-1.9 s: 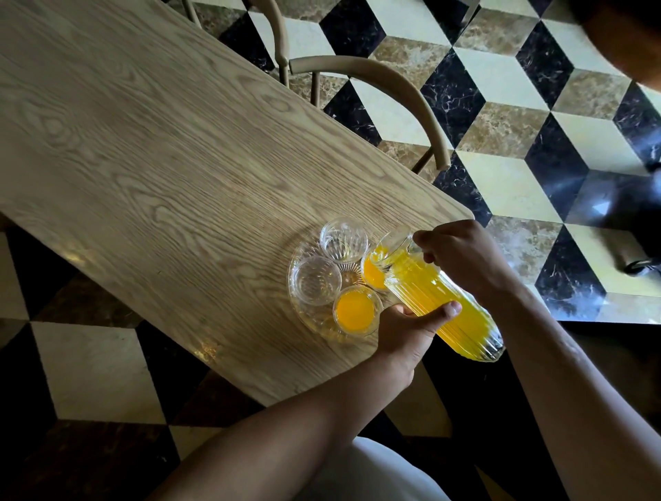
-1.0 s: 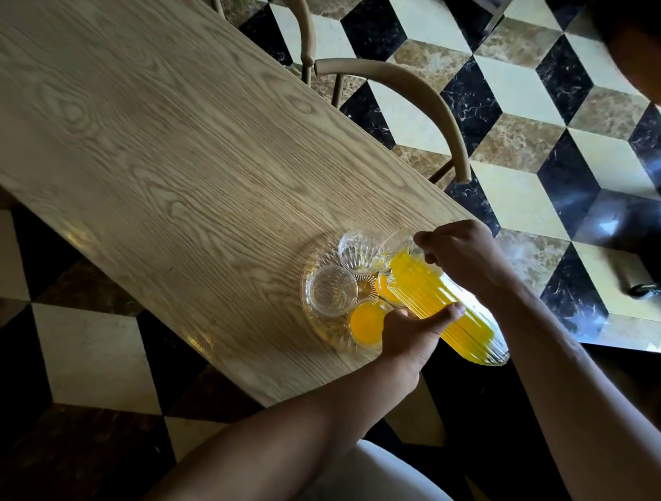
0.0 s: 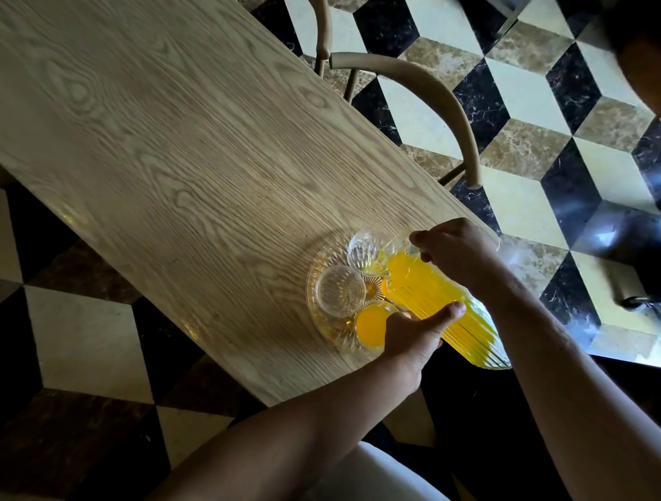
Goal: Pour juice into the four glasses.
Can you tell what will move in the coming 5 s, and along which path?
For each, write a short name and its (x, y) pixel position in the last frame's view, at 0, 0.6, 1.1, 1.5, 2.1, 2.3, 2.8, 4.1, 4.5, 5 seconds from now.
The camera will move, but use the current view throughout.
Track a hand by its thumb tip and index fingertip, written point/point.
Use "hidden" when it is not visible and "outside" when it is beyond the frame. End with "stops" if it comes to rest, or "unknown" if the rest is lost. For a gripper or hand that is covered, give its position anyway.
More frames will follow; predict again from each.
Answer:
ribbed glass pitcher: (442, 302) (442, 300) (441, 301) (442, 303) (441, 303) (441, 303) (443, 303) (431, 340) (418, 351) (412, 354)
left hand: (469, 303)/(419, 322) (467, 306)/(421, 321) (470, 306)/(422, 323) (471, 309)/(428, 324) (471, 306)/(438, 322) (471, 307)/(440, 323) (474, 307)/(440, 321) (458, 345)/(413, 356) (446, 358)/(407, 365) (444, 365)/(408, 364)
right hand: (411, 232)/(420, 259) (410, 231)/(421, 257) (409, 233)/(422, 258) (409, 234)/(422, 259) (408, 230)/(420, 257) (409, 230)/(421, 254) (410, 229)/(424, 254) (405, 270)/(415, 294) (383, 279)/(398, 312) (376, 280)/(387, 311)

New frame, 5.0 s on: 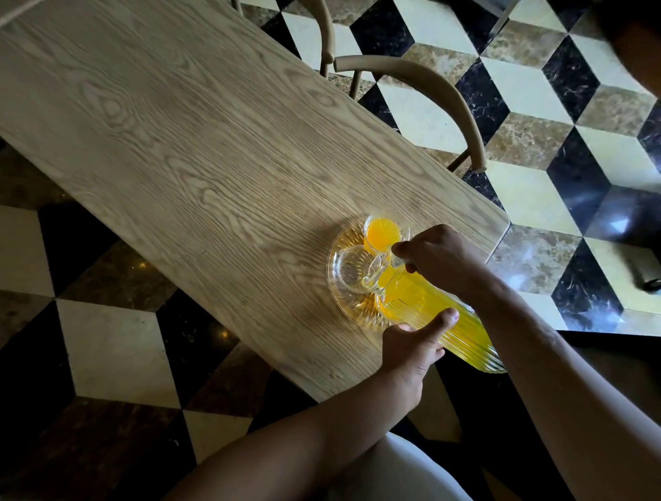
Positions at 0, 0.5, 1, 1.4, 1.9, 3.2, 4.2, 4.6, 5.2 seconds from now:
ribbed glass pitcher: (434, 311) (427, 309) (426, 309) (428, 311) (427, 309) (422, 294) (421, 292) (417, 293) (419, 324)
left hand: (465, 314)/(430, 328) (461, 311)/(427, 326) (464, 312)/(432, 328) (464, 312)/(443, 332) (466, 313)/(448, 324) unknown
right hand: (394, 245)/(407, 271) (385, 246)/(399, 269) (384, 244)/(397, 268) (385, 245)/(397, 267) (383, 242)/(393, 263) (367, 233)/(382, 249) (362, 238)/(377, 248) (358, 235)/(375, 247) (398, 241)/(410, 273)

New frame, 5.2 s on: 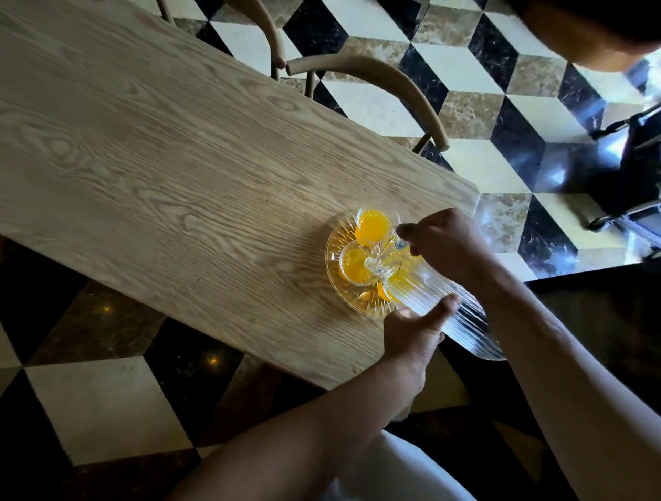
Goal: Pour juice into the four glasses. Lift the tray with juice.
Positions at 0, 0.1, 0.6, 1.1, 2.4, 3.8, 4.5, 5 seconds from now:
ribbed glass pitcher: (438, 299) (440, 303) (456, 383) (371, 412) (286, 183) stops
left hand: (466, 299)/(427, 316) (470, 309)/(426, 325) (475, 401)/(417, 392) (370, 429)/(343, 409) (254, 214)/(280, 170) (242, 223)/(242, 164) (286, 298)/(298, 280) (305, 262)/(314, 253)
right hand: (400, 227)/(417, 254) (412, 233)/(424, 262) (470, 324)/(477, 368) (401, 396)/(392, 444) (257, 213)/(264, 203) (322, 258)/(346, 237) (435, 355)/(445, 332) (434, 320)/(438, 308)

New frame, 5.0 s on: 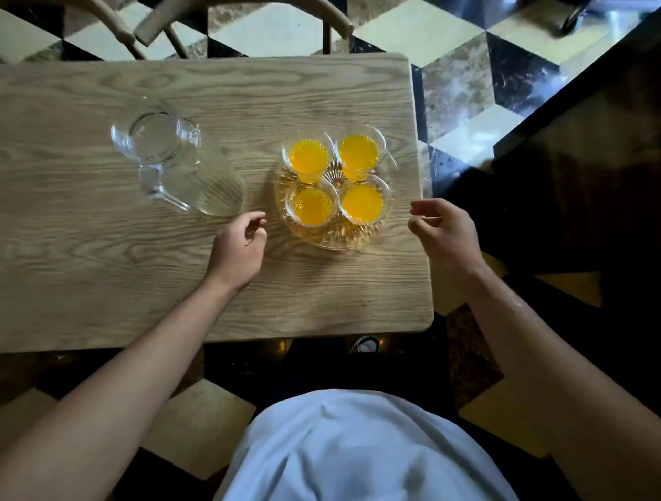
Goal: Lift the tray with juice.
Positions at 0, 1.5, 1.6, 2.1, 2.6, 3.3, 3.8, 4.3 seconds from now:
round glass tray with four glasses: (336, 193) (339, 188) (339, 188) (339, 187) (343, 192) (343, 220) (337, 250) (312, 318)
left hand: (259, 231)/(265, 218) (281, 187)/(279, 187) (280, 187)/(279, 187) (278, 189)/(280, 188) (275, 194)/(283, 193) (274, 219)/(277, 217) (264, 265)/(269, 261) (245, 361)/(244, 363)
right hand: (412, 219)/(412, 204) (391, 178)/(391, 184) (390, 178)/(392, 184) (392, 176)/(395, 186) (399, 181)/(402, 187) (402, 209)/(405, 214) (400, 232)/(404, 237) (360, 272)/(368, 276)

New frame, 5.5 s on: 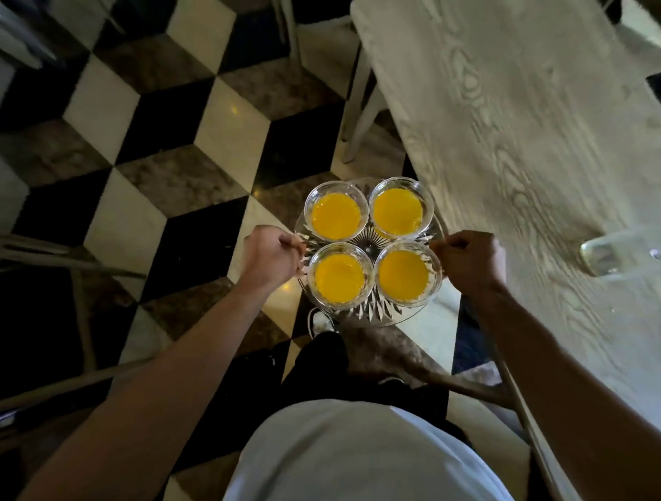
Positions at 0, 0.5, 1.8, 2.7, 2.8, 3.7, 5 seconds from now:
round glass tray with four glasses: (370, 251) (288, 173) outside outside outside outside outside
left hand: (290, 245)/(300, 252) (214, 189)/(223, 188) outside outside outside outside outside
right hand: (433, 241)/(431, 244) (346, 151)/(345, 158) outside outside outside outside outside

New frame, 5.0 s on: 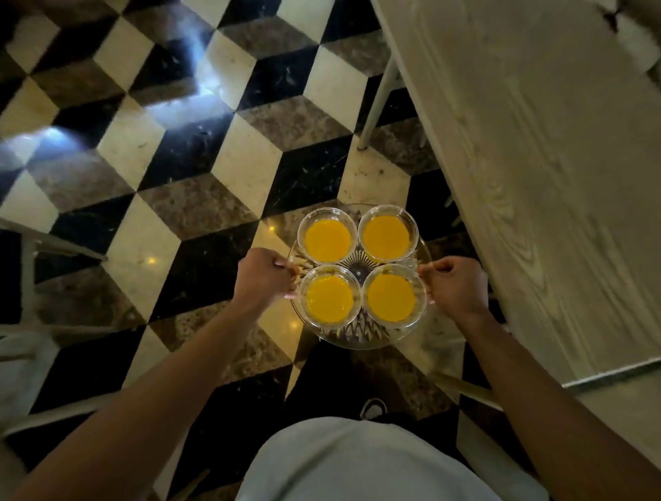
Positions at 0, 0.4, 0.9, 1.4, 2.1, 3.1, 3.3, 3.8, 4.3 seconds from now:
round glass tray with four glasses: (360, 275) (370, 193) (419, 127) (486, 94) (531, 94) (538, 96) stops
left hand: (289, 268)/(294, 267) (307, 184)/(311, 186) (366, 110)/(370, 112) (442, 67)/(443, 70) (507, 59)/(509, 57) (517, 58)/(526, 59) (521, 58)/(532, 56) (522, 59)/(528, 64) (518, 61)/(529, 62)
right hand: (419, 260)/(420, 266) (427, 189)/(424, 193) (470, 131)/(471, 144) (541, 106)/(538, 114) (561, 128)/(555, 131) (557, 133)/(552, 136) stops

